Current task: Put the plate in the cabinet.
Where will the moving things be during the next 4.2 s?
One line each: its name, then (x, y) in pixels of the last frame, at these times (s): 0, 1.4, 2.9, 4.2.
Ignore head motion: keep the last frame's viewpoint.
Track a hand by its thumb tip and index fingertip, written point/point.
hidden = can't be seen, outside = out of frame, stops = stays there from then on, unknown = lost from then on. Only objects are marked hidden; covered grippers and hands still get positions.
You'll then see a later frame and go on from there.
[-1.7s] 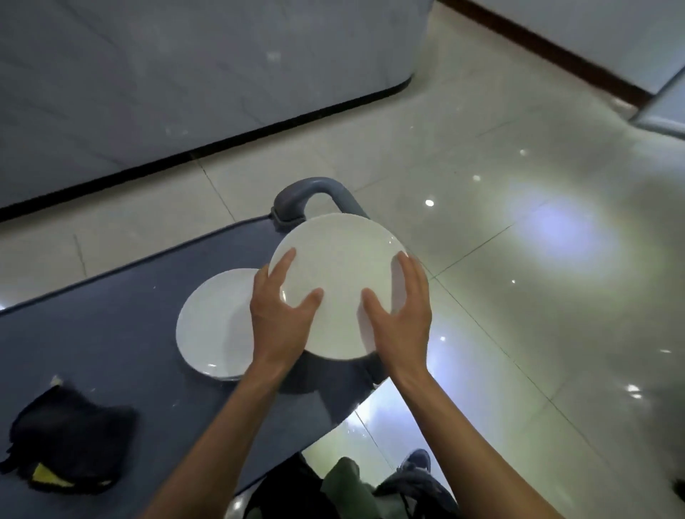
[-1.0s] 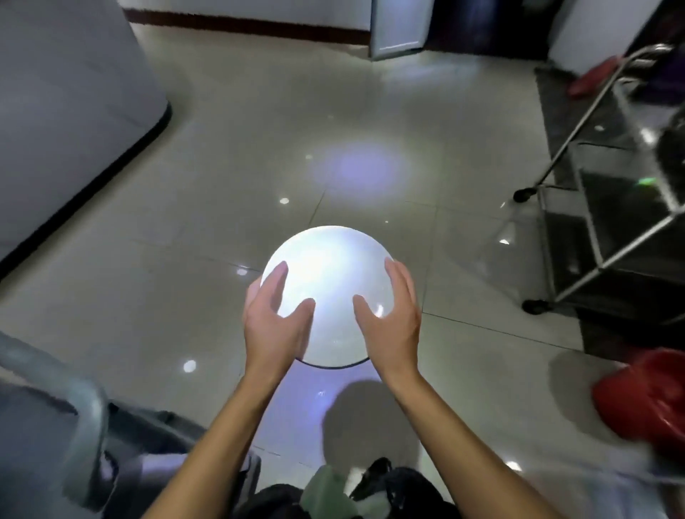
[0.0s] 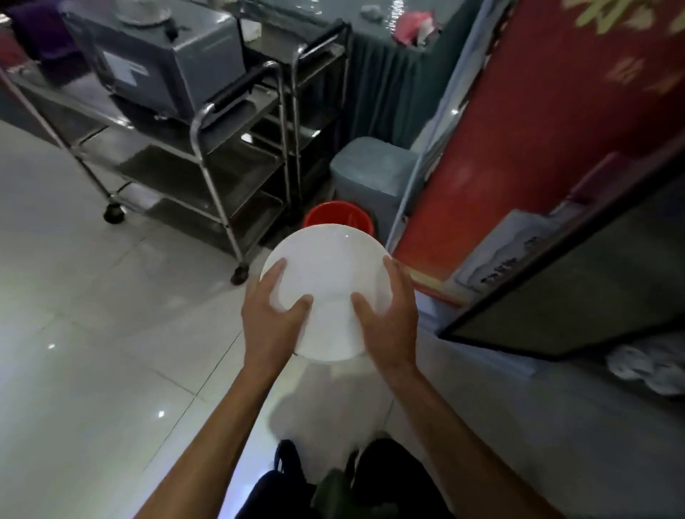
stack of white plates: (329, 292) outside outside outside
left hand: (307, 292)/(283, 258) outside outside outside
right hand: (356, 292)/(387, 258) outside outside outside

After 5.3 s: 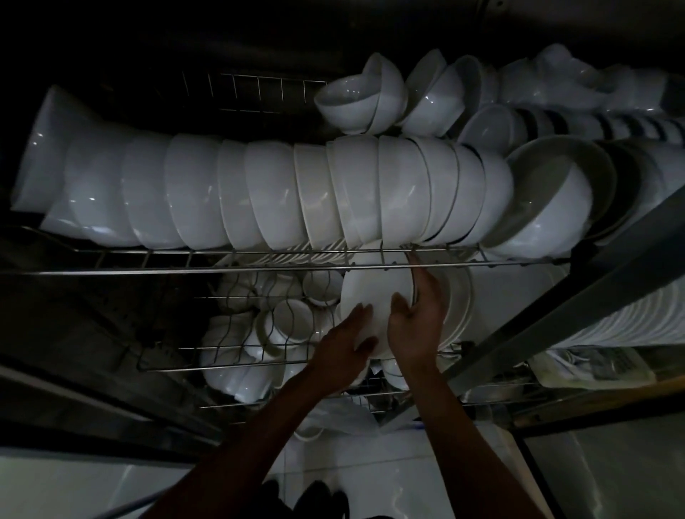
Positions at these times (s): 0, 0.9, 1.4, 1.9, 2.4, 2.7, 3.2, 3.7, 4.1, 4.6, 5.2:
stack of white plates: (379, 300) (365, 300) (360, 303) (361, 304) (361, 304) (361, 304) hidden hidden hidden hidden hidden
left hand: (373, 337)/(366, 304) (351, 335)/(346, 309) (339, 343)/(342, 323) (331, 364)/(335, 343) (203, 461)/(203, 421) outside outside outside unknown
right hand: (399, 299)/(411, 258) (387, 311)/(412, 259) (380, 314)/(416, 274) (385, 349)/(403, 306) (260, 432)/(249, 391) outside outside outside unknown

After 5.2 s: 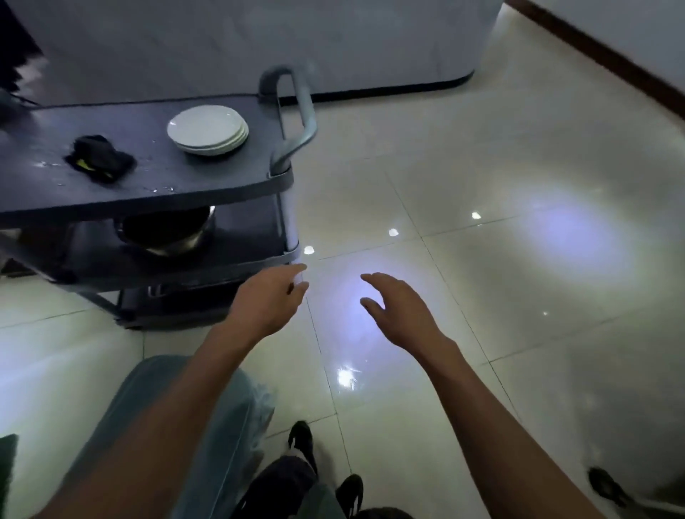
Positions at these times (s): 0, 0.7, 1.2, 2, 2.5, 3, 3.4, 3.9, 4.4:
stack of white plates: (205, 126) (205, 126) (205, 126) (207, 128) (208, 129) (206, 127) (205, 124) (220, 103) (256, 91)
left hand: (303, 283)/(301, 270) (233, 183)/(230, 172) (221, 140)/(214, 132) (183, 129)/(176, 124) (191, 130)/(190, 121) (187, 127)/(180, 117) (189, 129)/(182, 114) (213, 104)/(196, 85) (250, 90)/(240, 69)
right hand: (365, 298)/(364, 273) (267, 178)/(267, 160) (247, 128)/(247, 112) (227, 125)/(237, 115) (228, 132)/(238, 116) (226, 132)/(235, 114) (227, 123)/(237, 107) (227, 102)/(246, 83) (262, 92)/(289, 76)

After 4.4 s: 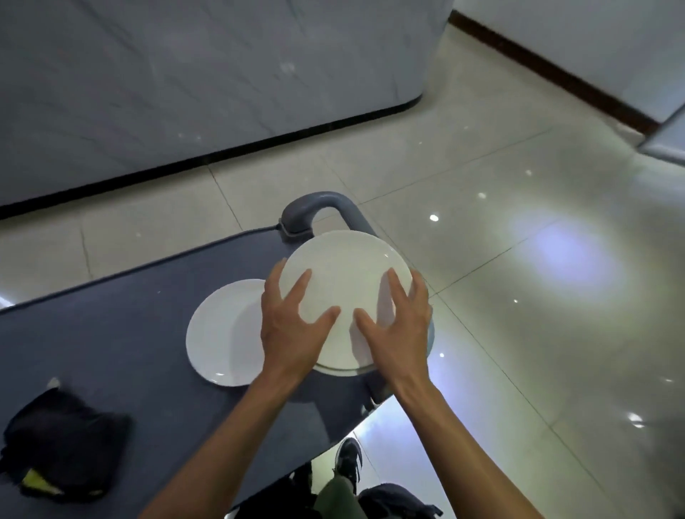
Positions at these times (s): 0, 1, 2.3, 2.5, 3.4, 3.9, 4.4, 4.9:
stack of white plates: (346, 301) outside hidden hidden hidden hidden hidden hidden
left hand: (337, 304)/(308, 267) outside unknown
right hand: (357, 304)/(392, 268) outside unknown

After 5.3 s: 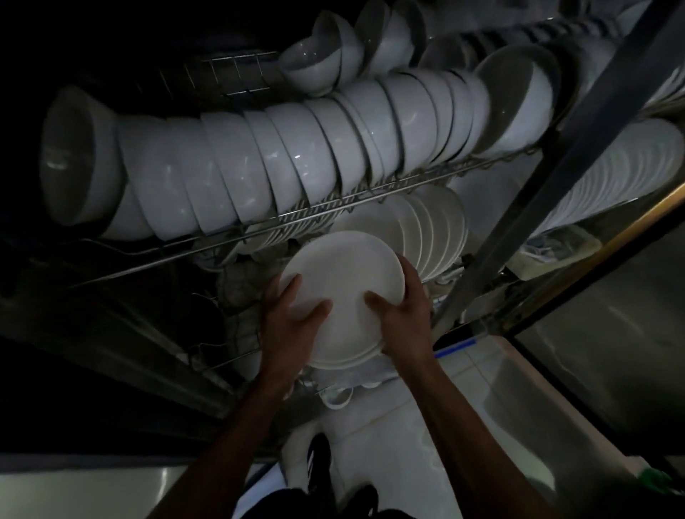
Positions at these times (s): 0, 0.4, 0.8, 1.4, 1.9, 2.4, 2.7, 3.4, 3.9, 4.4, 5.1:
stack of white plates: (342, 299) (346, 272) (352, 260) (340, 254) (339, 258) (338, 256) (339, 256) (341, 250) (341, 250) hidden hidden
left hand: (326, 302)/(301, 277) (332, 279)/(315, 262) (353, 287)/(347, 264) (349, 282)/(341, 260) (345, 291)/(334, 264) (341, 291)/(335, 262) (346, 293)/(338, 273) (286, 368)/(271, 339) outside outside unknown
right hand: (368, 293)/(394, 254) (367, 265)/(387, 219) (375, 251)/(382, 205) (359, 242)/(353, 199) (362, 247)/(359, 201) (359, 248)/(361, 201) (356, 245)/(363, 200) (322, 315)/(304, 285) outside outside unknown

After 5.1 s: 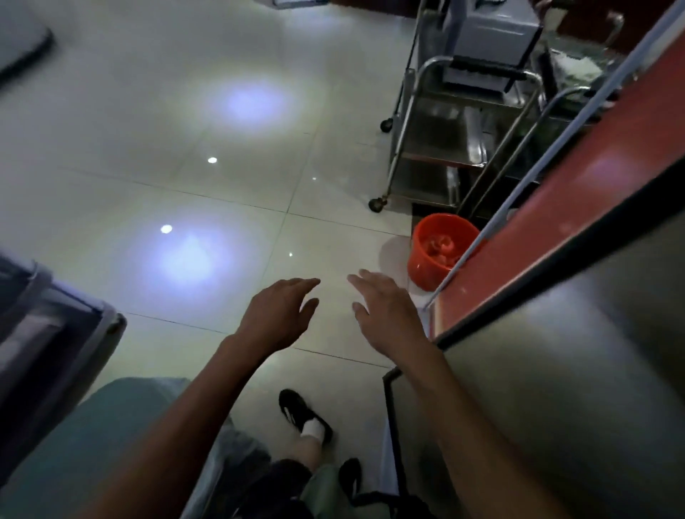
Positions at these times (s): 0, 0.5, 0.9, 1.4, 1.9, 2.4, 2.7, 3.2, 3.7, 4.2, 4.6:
left hand: (315, 298)/(317, 276) (219, 222)/(219, 206) (144, 210)/(139, 198) (38, 187)/(30, 183) outside outside outside outside outside outside outside
right hand: (354, 300)/(350, 271) (264, 218)/(254, 198) (197, 194)/(183, 179) (84, 154)/(62, 145) outside outside outside outside outside outside outside

